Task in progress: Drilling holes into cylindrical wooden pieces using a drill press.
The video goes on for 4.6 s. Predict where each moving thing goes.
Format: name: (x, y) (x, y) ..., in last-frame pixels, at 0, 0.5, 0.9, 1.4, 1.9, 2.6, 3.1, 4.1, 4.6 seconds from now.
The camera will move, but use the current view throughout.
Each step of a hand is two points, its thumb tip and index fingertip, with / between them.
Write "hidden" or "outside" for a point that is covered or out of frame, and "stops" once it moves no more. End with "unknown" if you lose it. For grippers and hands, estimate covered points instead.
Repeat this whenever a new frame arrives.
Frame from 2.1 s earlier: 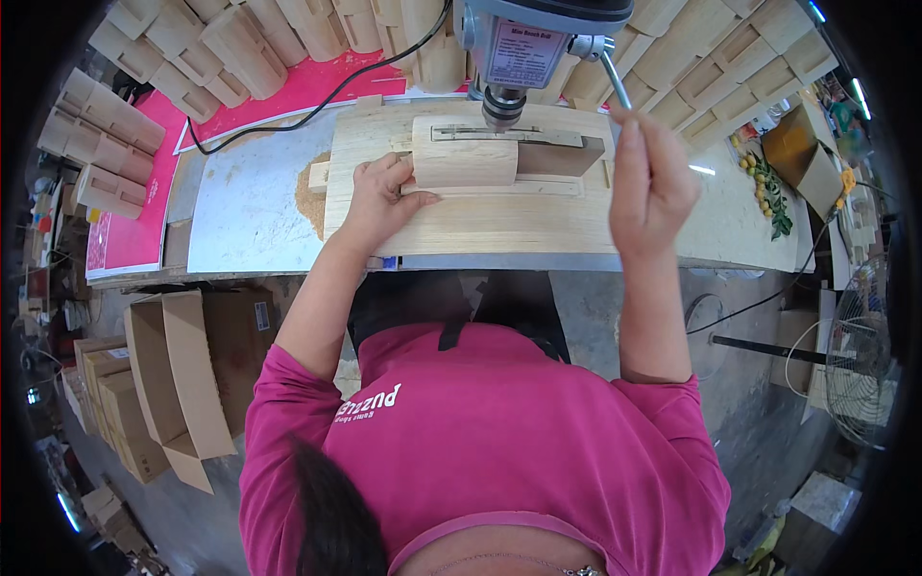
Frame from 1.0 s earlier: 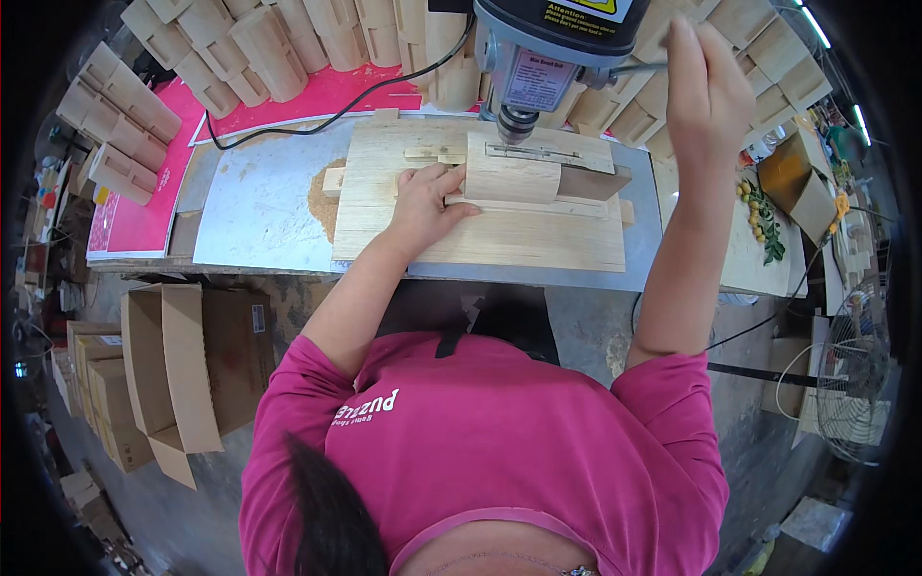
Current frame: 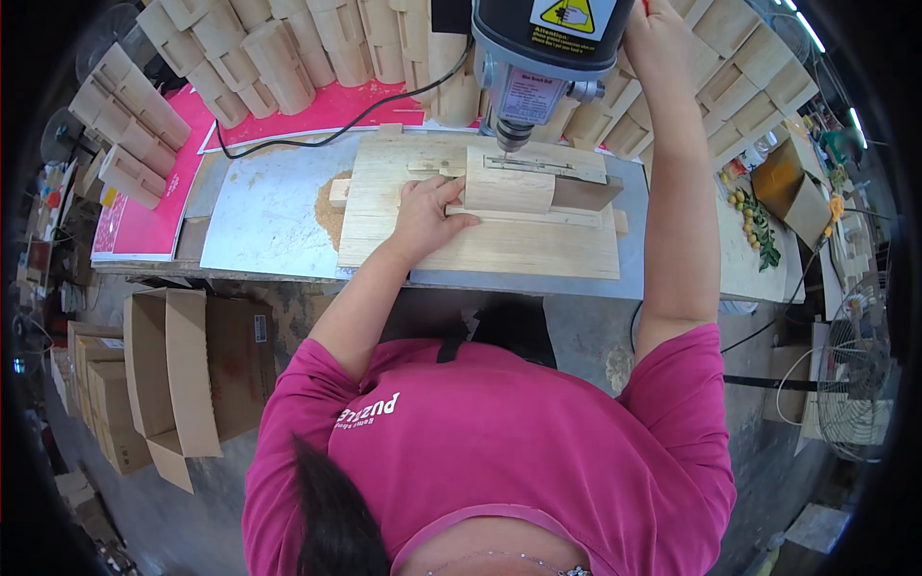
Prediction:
slotted wooden cylinder: (510, 180) (495, 192) (307, 215) (252, 223) (165, 208) (91, 158) stops
slotted wooden cylinder: (274, 53) (274, 53) (274, 53) (274, 53) (274, 53) (274, 53) (274, 53) (273, 89) (388, 235)
wooden jig with metal guide: (582, 194) (567, 206) (542, 245) (557, 241) (567, 252) (571, 267) (565, 273) (541, 252) (551, 233)
left hand: (472, 224)/(470, 182) (465, 220)/(453, 186) (286, 219)/(275, 206) (273, 236)/(233, 225) (193, 217)/(165, 223) (103, 157)/(85, 177) (131, 138)/(98, 159) (269, 102)/(254, 94) (370, 219)/(376, 201)
right hand: outside/(625, 1) (579, 199)/(580, 181) (574, 245)/(574, 226) (567, 251)/(584, 220) (578, 264)/(588, 230) (575, 271)/(595, 258) (575, 277)/(590, 262) (554, 265)/(566, 235) (560, 237)/(569, 217)

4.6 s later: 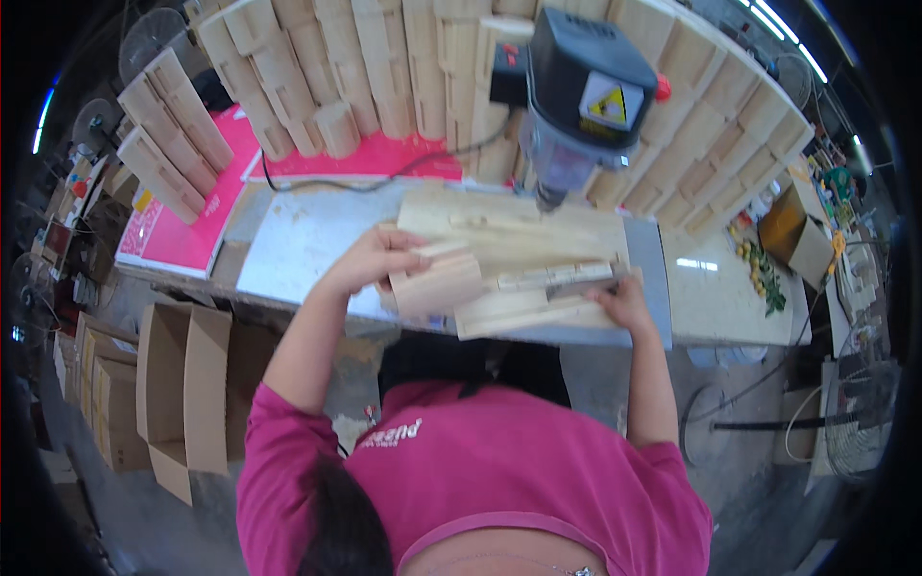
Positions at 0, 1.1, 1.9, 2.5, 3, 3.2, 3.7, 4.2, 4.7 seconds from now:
slotted wooden cylinder: (436, 279) (497, 289) (524, 237) (515, 237) (512, 239) (515, 239) (518, 239) (544, 240) (533, 248)
wooden jig with metal guide: (576, 289) (576, 288) (588, 250) (583, 250) (581, 250) (583, 251) (586, 250) (607, 253) (620, 248)
drill press feed lever with red knob: (660, 91) (660, 91) (660, 91) (660, 91) (633, 183) (625, 195) (641, 155) (641, 170) (616, 200)
left hand: (421, 264)/(425, 248) (485, 249)/(483, 244) (492, 275)/(483, 230) (482, 277)/(478, 242) (479, 279)/(478, 244) (483, 276)/(478, 255) (485, 278)/(480, 243) (508, 278)/(506, 242) (505, 279)/(501, 253)
right hand: (585, 293)/(594, 275) (581, 301)/(590, 281) (585, 260)/(609, 264) (683, 74)/(674, 81) (654, 196)/(646, 192) (621, 236)/(615, 225) (669, 120)/(662, 131) (666, 162)/(660, 176) (600, 241)/(602, 232)

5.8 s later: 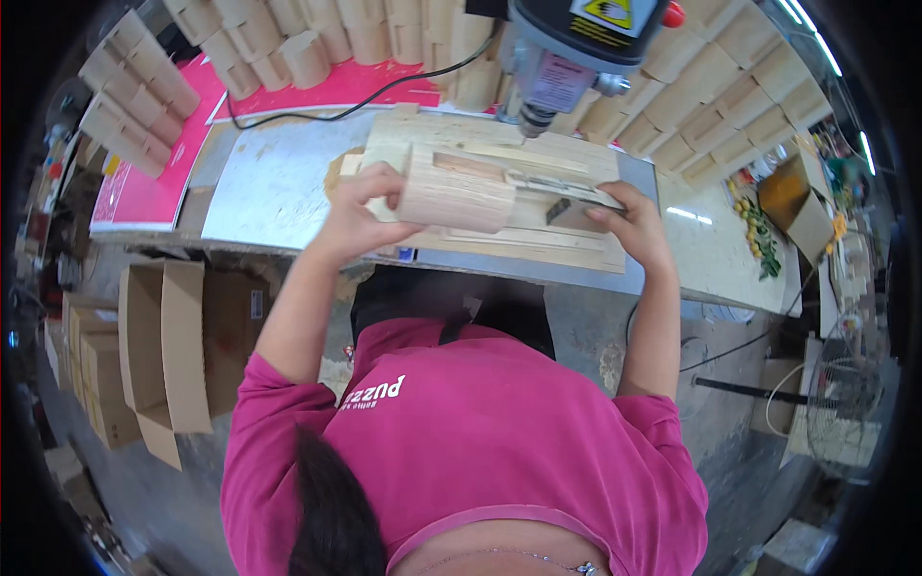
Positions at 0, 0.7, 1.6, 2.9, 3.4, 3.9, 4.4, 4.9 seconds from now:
slotted wooden cylinder: (455, 192) (470, 222) (494, 163) (502, 168) (536, 166) (527, 169) stops
wooden jig with metal guide: (576, 212) (550, 229) (561, 177) (573, 183) (604, 187) (595, 187) stops
drill press feed lever with red knob: (670, 17) (670, 17) (670, 17) (621, 125) (690, 41) (626, 110) (628, 110) (661, 15)
left hand: (419, 225)/(412, 195) (443, 206)/(436, 220) (458, 207)/(453, 168) (463, 205)/(449, 182) (498, 211)/(496, 172) (487, 210)/(484, 174) (484, 207)/(484, 168) (499, 206)/(486, 174)
right hand: (590, 214)/(593, 193) (561, 229)/(568, 205) (565, 177)/(574, 151) (603, 167)/(595, 158) outside (639, 144)/(626, 147) (646, 136)/(635, 136) (651, 52)/(640, 42)

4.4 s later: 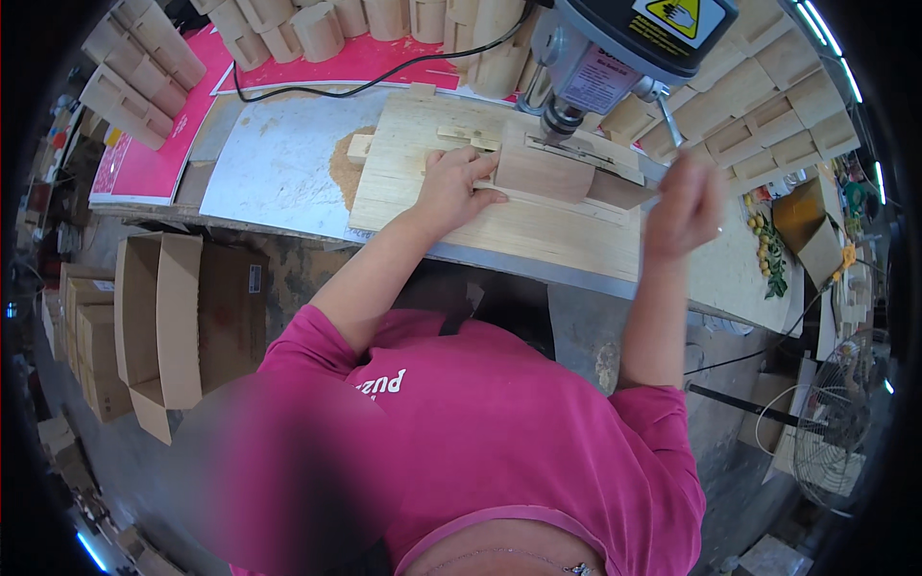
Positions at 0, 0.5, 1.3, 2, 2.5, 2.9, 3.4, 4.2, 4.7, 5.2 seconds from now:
slotted wooden cylinder: (546, 163) (539, 163) (414, 196) (528, 206) (511, 157) (511, 155) (507, 158) (542, 165) stops
wooden jig with metal guide: (617, 190) (611, 187) (583, 224) (599, 228) (580, 178) (589, 179) (588, 181) (616, 190) stops
drill press feed lever with red knob: (670, 121) (710, 25) (724, 31) (724, 31) (724, 31) (717, 34) (667, 119) (701, 52) (666, 125) (663, 122)
left hand: (497, 200)/(500, 159) (513, 200)/(501, 165) (390, 164)/(387, 175) (490, 243)/(483, 196) (469, 198)/(468, 155) (468, 197)/(467, 156) (465, 200)/(465, 159) (499, 202)/(500, 158) stops
right hand: (680, 149)/(668, 147) (692, 60)/(680, 47) (607, 227)/(610, 207) (600, 225)/(611, 202) (589, 174)/(599, 149) (716, 4)/(703, 9) (669, 157)/(661, 156) outside/(704, 9) (667, 162)/(655, 163) (668, 162)/(659, 154)

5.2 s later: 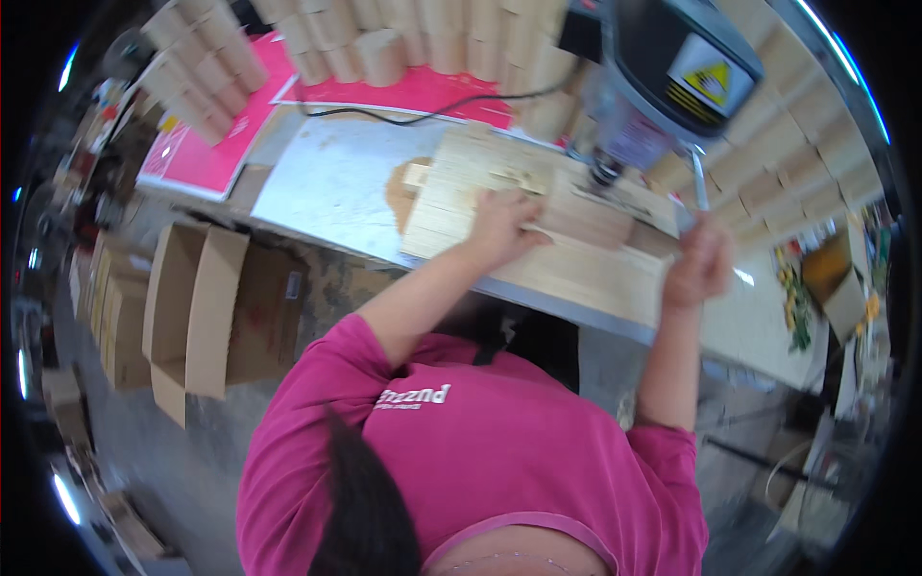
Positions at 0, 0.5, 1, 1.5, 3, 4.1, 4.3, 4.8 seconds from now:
slotted wooden cylinder: (588, 210) (592, 215) (486, 207) (299, 171) (143, 54) stops
slotted wooden cylinder: (380, 58) (380, 58) (380, 58) (380, 58) (380, 58) (381, 64) (381, 92) (455, 212)
wooden jig with metal guide: (653, 239) (654, 242) (616, 273) (629, 281) (642, 324) (626, 297) (622, 289) (606, 270)
drill press feed lever with red knob: (700, 181) (759, 103) hidden hidden hidden hidden hidden hidden
left hand: (545, 243)/(546, 208) (563, 248)/(554, 207) (452, 233)/(457, 192) (319, 186)/(299, 156) (154, 53)/(130, 71) (395, 72)/(356, 66) (376, 88)/(352, 81) (464, 187)/(478, 164)
right hand: (702, 220)/(695, 212) (734, 112)/(733, 99) (636, 283)/(642, 266) (639, 288)/(669, 252) (641, 334)/(670, 317) (625, 312)/(647, 292) (624, 306)/(652, 278) (631, 280)/(648, 263)

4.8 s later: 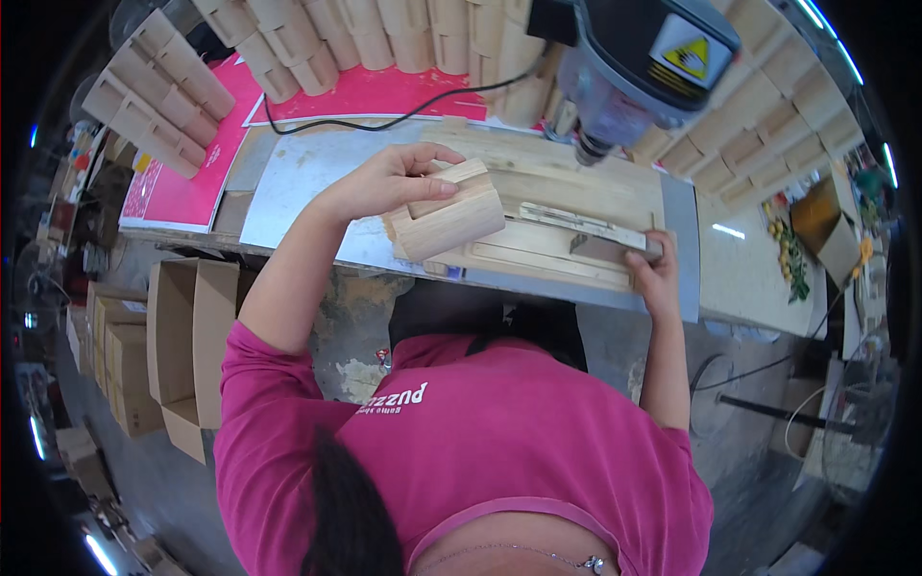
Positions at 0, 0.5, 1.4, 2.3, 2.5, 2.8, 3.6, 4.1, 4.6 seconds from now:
slotted wooden cylinder: (447, 212) (485, 237) (561, 208) (546, 184) (542, 187) (539, 183) (542, 191) (571, 190) (576, 194)
wooden jig with metal guide: (601, 248) (605, 249) (625, 229) (620, 205) (616, 206) (613, 204) (612, 209) (638, 212) (625, 211)
drill press feed lever with red knob: hidden (731, 54) (731, 54) (731, 54) (719, 60) (693, 139) (688, 112) (706, 120) (670, 160)
left hand: (453, 186)/(462, 161) (502, 219)/(513, 202) (530, 255)/(517, 199) (510, 223)/(506, 183) (507, 226)/(507, 186) (504, 224)/(499, 194) (516, 229)/(510, 198) (537, 229)/(531, 191) (540, 232)/(535, 192)
right hand: (626, 254)/(641, 235) (626, 252)/(637, 231) (636, 232)/(651, 217) (754, 51)/(748, 46) (718, 20)/(706, 31) (718, 142)/(719, 162) (722, 77)/(715, 96) (735, 89)/(728, 116) (648, 198)/(646, 195)

